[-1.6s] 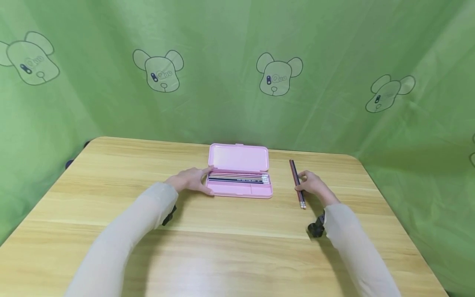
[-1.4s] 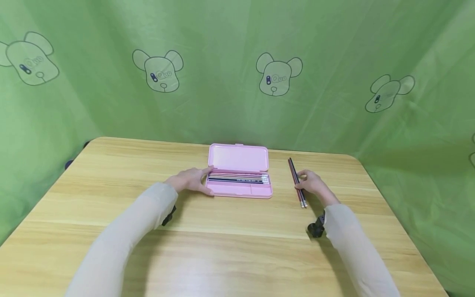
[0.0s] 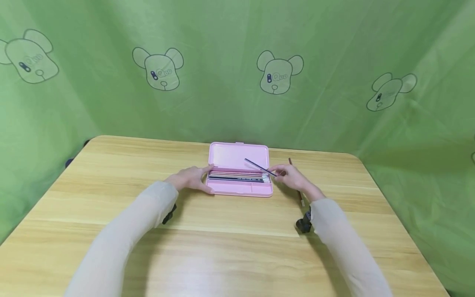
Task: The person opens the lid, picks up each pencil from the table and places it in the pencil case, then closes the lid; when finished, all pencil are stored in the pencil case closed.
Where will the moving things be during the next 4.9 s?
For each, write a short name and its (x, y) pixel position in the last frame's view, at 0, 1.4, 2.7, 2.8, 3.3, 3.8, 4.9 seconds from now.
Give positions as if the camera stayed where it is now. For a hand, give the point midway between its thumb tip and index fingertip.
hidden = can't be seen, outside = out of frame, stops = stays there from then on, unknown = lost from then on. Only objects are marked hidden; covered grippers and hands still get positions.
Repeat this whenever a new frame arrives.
dark blue striped pencil: (261, 167) (237, 175) stops
right hand: (283, 174) (252, 175) (273, 173) (276, 173) (292, 172) (302, 178) (306, 179)

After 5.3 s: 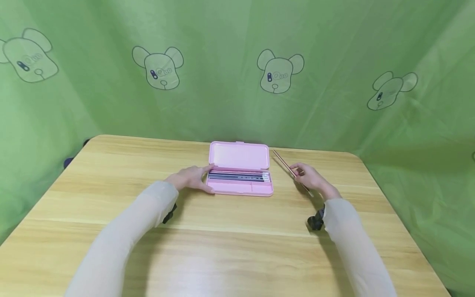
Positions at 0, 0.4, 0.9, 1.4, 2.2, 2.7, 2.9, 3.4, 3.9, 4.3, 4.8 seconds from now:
red striped pencil: (292, 173) (277, 166) (254, 168) (238, 172) (237, 172) (239, 173) hidden hidden hidden hidden hidden
pink pencil case: (240, 169) (240, 170) (240, 170) (240, 170) (240, 170) (240, 170) (240, 170) (240, 170) (241, 168) (242, 172) (239, 179)
left hand: (227, 177) (227, 177) (227, 177) (227, 177) (227, 177) (226, 179) (226, 179) (225, 179) (226, 178) (226, 178) (225, 165)
right hand: (303, 173) (296, 172) (277, 173) (260, 172) (253, 172) (272, 166) (280, 164) (281, 163) (285, 156) (287, 157) (285, 168)

